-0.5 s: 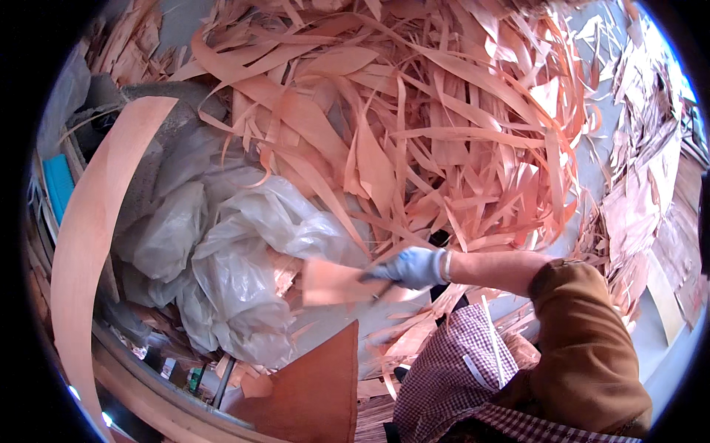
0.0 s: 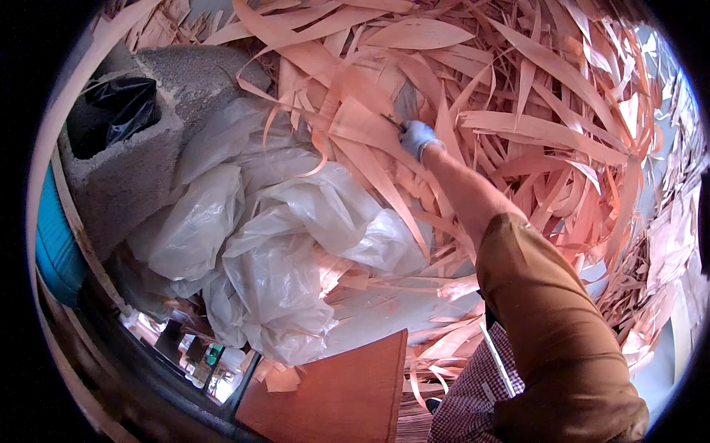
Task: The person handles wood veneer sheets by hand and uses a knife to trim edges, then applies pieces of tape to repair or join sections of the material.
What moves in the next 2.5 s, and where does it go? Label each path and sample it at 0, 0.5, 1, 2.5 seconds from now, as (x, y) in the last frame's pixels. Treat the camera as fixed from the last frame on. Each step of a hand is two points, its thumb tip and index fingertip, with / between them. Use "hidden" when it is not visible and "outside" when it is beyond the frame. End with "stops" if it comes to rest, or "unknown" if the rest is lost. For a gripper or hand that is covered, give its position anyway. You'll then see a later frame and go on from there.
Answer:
long curled veneer strip: (383, 142) (475, 214) (650, 289) outside
trimming knife: (395, 123) (501, 202) (673, 281) outside
right hand: (397, 137)/(397, 136) (495, 233)/(494, 204) (675, 278)/(678, 259) outside

